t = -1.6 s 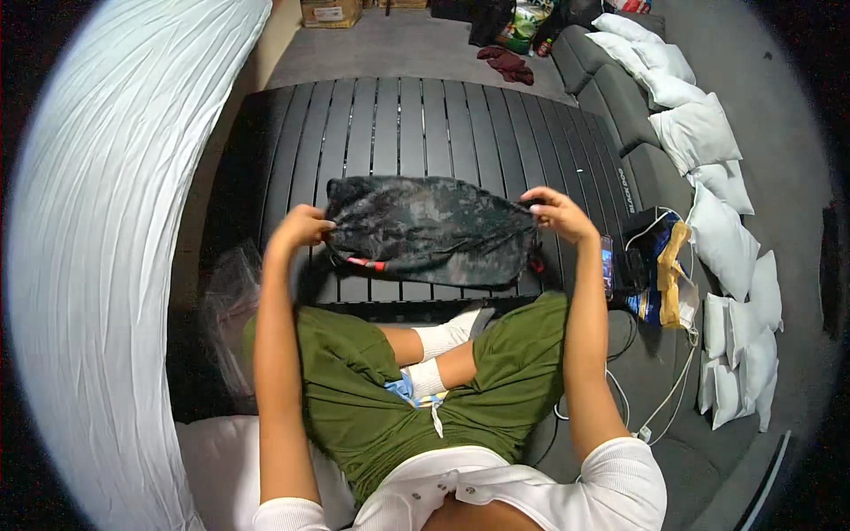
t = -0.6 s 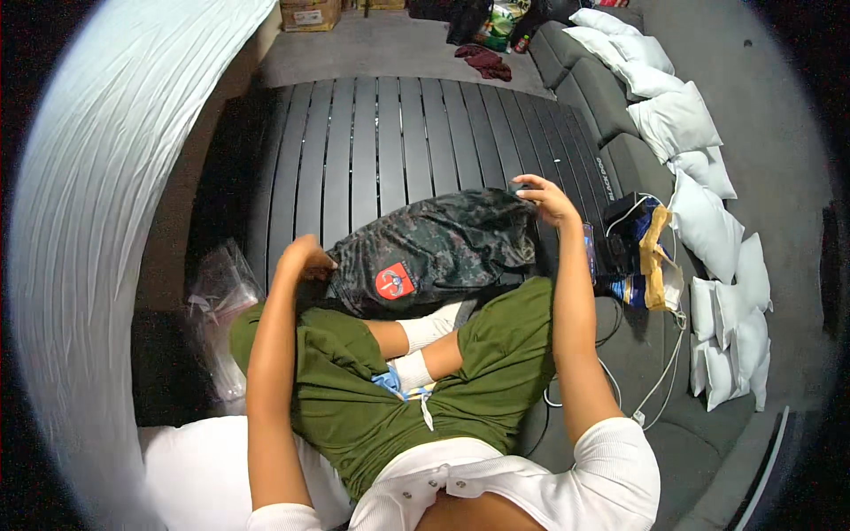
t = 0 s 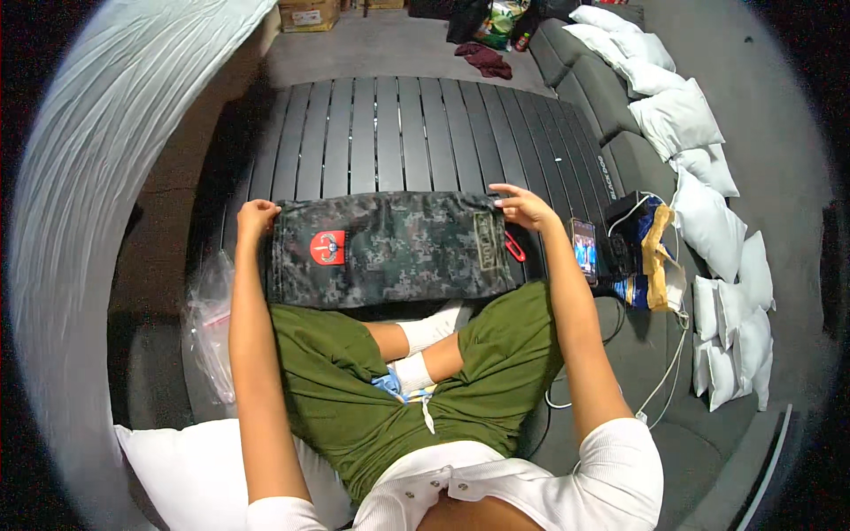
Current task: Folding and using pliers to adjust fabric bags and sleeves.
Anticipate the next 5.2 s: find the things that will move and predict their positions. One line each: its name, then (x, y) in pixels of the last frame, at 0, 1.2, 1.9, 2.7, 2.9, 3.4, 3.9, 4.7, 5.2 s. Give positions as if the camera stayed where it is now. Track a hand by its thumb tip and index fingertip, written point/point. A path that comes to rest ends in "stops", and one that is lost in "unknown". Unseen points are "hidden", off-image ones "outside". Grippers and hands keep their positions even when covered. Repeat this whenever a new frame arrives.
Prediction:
camouflage fabric sleeve with red patch: (392, 248) (391, 253) (466, 391) (418, 380) (401, 373) (422, 380) (430, 381) (421, 375) (410, 373)
red-handled thread snips: (513, 246) hidden hidden (520, 250) (504, 226) (466, 350) (475, 380) (483, 372) (474, 376)
left hand: (278, 207)/(273, 209) (370, 191)/(379, 182) (447, 390)/(461, 377) (393, 400)/(402, 393) (389, 400)/(395, 391) (398, 401)/(422, 387) (410, 398)/(433, 382) (404, 386)/(425, 388) (402, 387)/(419, 394)
right hand: (500, 199)/(494, 189) (478, 212)/(478, 198) (478, 270)/(476, 254) (513, 227)/(519, 227) (492, 221)/(498, 227) (452, 406)/(461, 356) (456, 418)/(474, 386) (455, 402)/(477, 376) (441, 407)/(465, 375)

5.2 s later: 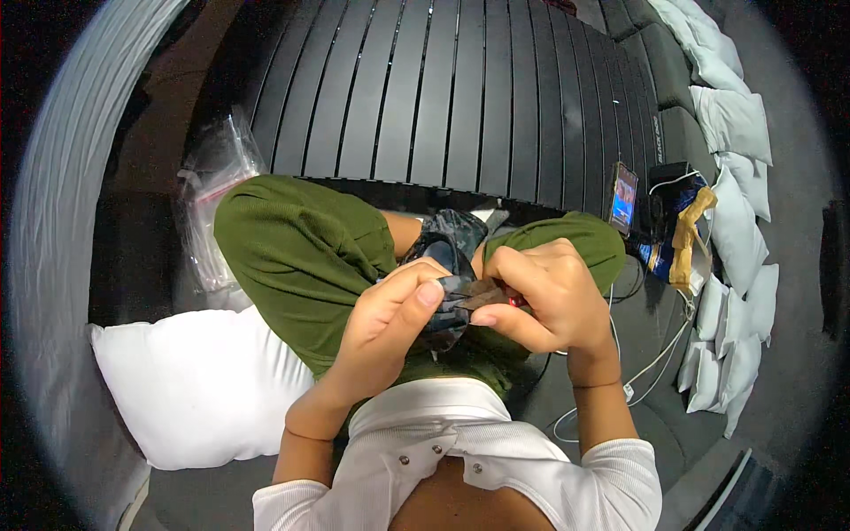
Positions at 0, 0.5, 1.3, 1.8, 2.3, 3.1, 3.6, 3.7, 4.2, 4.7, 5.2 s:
camouflage fabric sleeve with red patch: (446, 268) (442, 266) (472, 289) (486, 265) (553, 186) (671, 185) (514, 84) (480, 93) (439, 120) (421, 116) (424, 133)
red-handled thread snips: (498, 295) (492, 290) (585, 236) (627, 207) (682, 127) (819, 207) (683, 169) (643, 146) (595, 136) (540, 135) (462, 203)
left hand: (435, 284)/(450, 299) (436, 291)/(446, 309) (451, 322)/(457, 297) (401, 248)/(391, 236) (461, 220)/(458, 159) (515, 182)/(496, 151) (314, 45)/(314, 63) (311, 59)/(301, 75) (333, 93)/(325, 99) (338, 114)/(339, 97) (374, 175)/(368, 144)
right hand: (474, 321)/(507, 287) (480, 321)/(514, 289) (538, 292)/(567, 253) (587, 248)/(597, 222) (645, 116)/(623, 98) (775, 220)/(790, 214) (692, 125)/(687, 125) (639, 112)/(643, 130) (587, 134)/(588, 140) (533, 133)/(533, 134) (432, 191)/(434, 182)

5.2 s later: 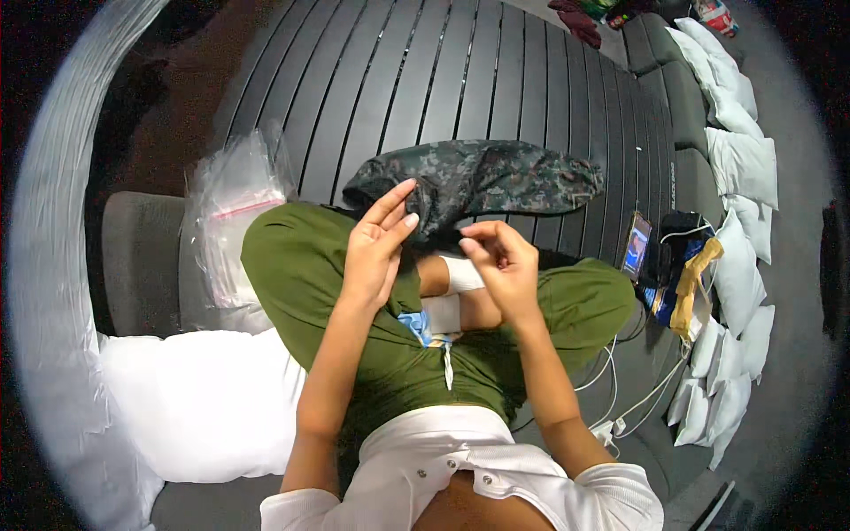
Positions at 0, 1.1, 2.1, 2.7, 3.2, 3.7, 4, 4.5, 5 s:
camouflage fabric sleeve with red patch: (467, 182) (489, 199) (496, 210) (499, 213) (502, 219) (500, 219) (501, 220) (502, 222) (508, 233)
red-handled thread snips: (497, 256) (496, 284) (523, 267) (499, 304) (497, 305) (502, 309) (499, 303) stops
left hand: (414, 220)/(408, 185) (447, 274)/(443, 237) (460, 273)/(453, 253) (452, 273)/(454, 256) (456, 278)/(450, 246) (453, 277)/(446, 245) (456, 279)/(447, 250) (456, 279)/(442, 258) (453, 282)/(439, 269)
right hand: (469, 242)/(471, 232) (474, 258)/(479, 251) (507, 275)/(523, 240) (480, 307)/(504, 294) (478, 307)/(499, 293) (480, 312)/(507, 296) (482, 303)/(505, 292) stops

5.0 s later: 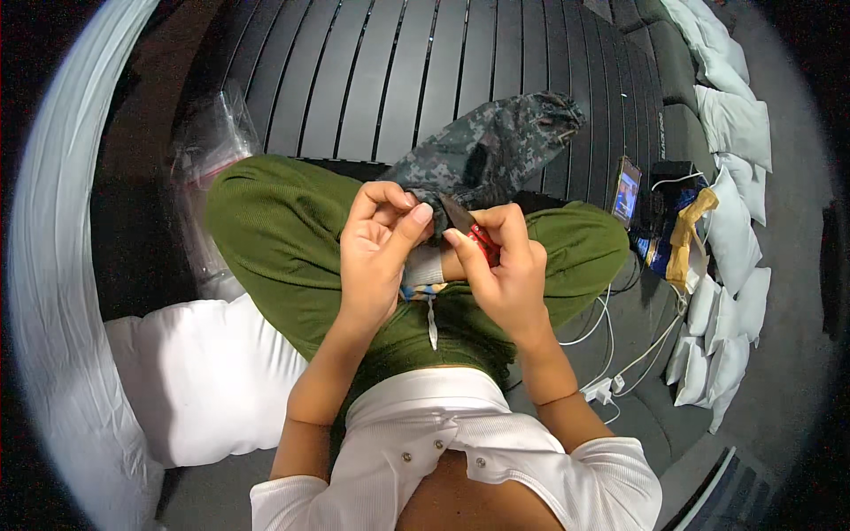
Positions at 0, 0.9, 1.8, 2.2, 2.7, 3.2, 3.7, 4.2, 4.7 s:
camouflage fabric sleeve with red patch: (478, 157) (508, 170) (501, 172) (501, 173) (505, 173) (505, 182) (511, 179) stops
red-handled thread snips: (475, 234) (499, 264) (498, 256) (504, 274) (501, 261) (529, 272) (502, 279) stops
left hand: (421, 214)/(404, 201) (450, 240)/(392, 161) (445, 237)/(410, 177) (442, 240)/(441, 208) (457, 249)/(428, 188) (449, 238)/(449, 203) (452, 246)/(444, 201) (450, 248)/(437, 199) (450, 248)/(437, 199)
right hand: (457, 234)/(481, 224) (470, 273)/(495, 250) (475, 265)/(490, 249) (482, 282)/(501, 256) (476, 277)/(497, 252) (506, 284)/(525, 253) (476, 294)/(501, 263) stops

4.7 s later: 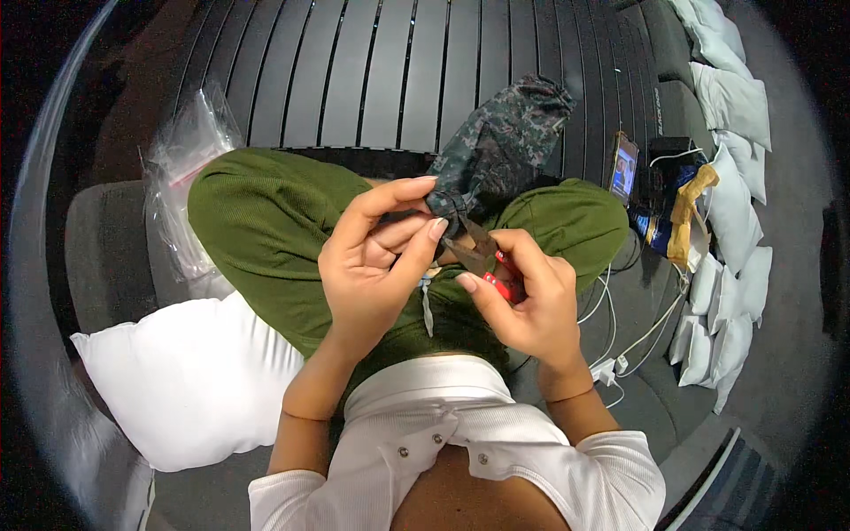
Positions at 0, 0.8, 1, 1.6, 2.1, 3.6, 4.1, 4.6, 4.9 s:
camouflage fabric sleeve with red patch: (497, 151) (496, 152) (496, 154) (494, 156) (498, 160) (501, 177) (513, 170) (520, 161) (527, 164)
red-handled thread snips: (490, 265) (491, 262) (489, 261) (506, 265) (516, 239) (647, 169) (643, 191) (642, 155) (555, 231)
left hand: (434, 231)/(417, 179) (431, 234)/(410, 183) (435, 237)/(413, 181) (430, 235)/(402, 172) (430, 239)/(429, 194) (436, 248)/(437, 198) (430, 230)/(426, 201) (460, 244)/(446, 203) (470, 249)/(462, 192)
right hand: (471, 278)/(487, 247) (466, 277)/(489, 242) (470, 275)/(487, 243) (475, 281)/(500, 244) (498, 260)/(523, 219) (660, 144)/(635, 159) (666, 169)/(648, 177) (661, 134)/(640, 144) (529, 238)/(550, 208)

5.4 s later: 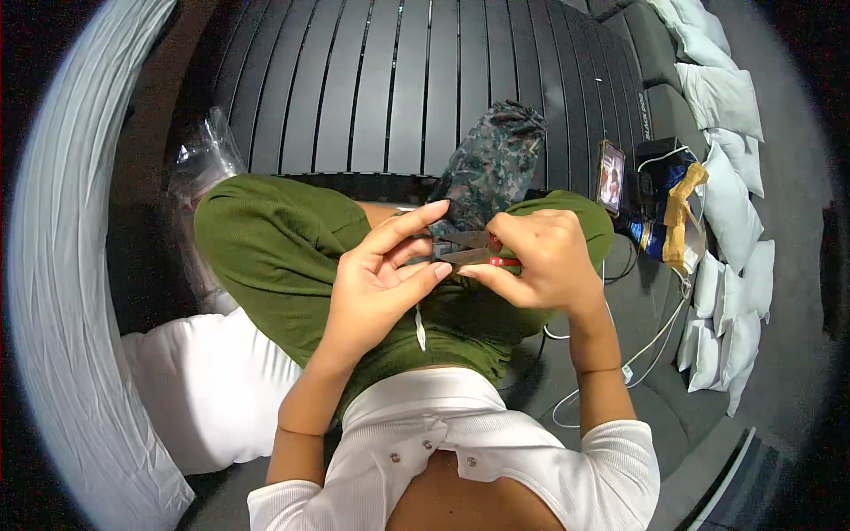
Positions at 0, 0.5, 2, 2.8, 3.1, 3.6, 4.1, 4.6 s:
camouflage fabric sleeve with red patch: (486, 173) (481, 173) (490, 178) (494, 188) (469, 207) (460, 234) (447, 388) (434, 265)
red-handled thread snips: (487, 251) (490, 253) (503, 246) (481, 247) (484, 272) (491, 273) (569, 337) (523, 207)
left hand: (445, 273)/(436, 205) (441, 278)/(447, 211) (436, 260)/(435, 207) (433, 293)/(435, 251) (426, 319)/(429, 272) (400, 349)/(391, 330) (310, 462)/(310, 427) (391, 257)/(403, 229)
right hand: (471, 274)/(505, 247) (479, 275)/(513, 246) (473, 266)/(504, 233) (445, 283)/(439, 239) (452, 307)/(453, 277) (453, 321)/(459, 291) (568, 379)/(546, 347) (506, 214)/(504, 218)

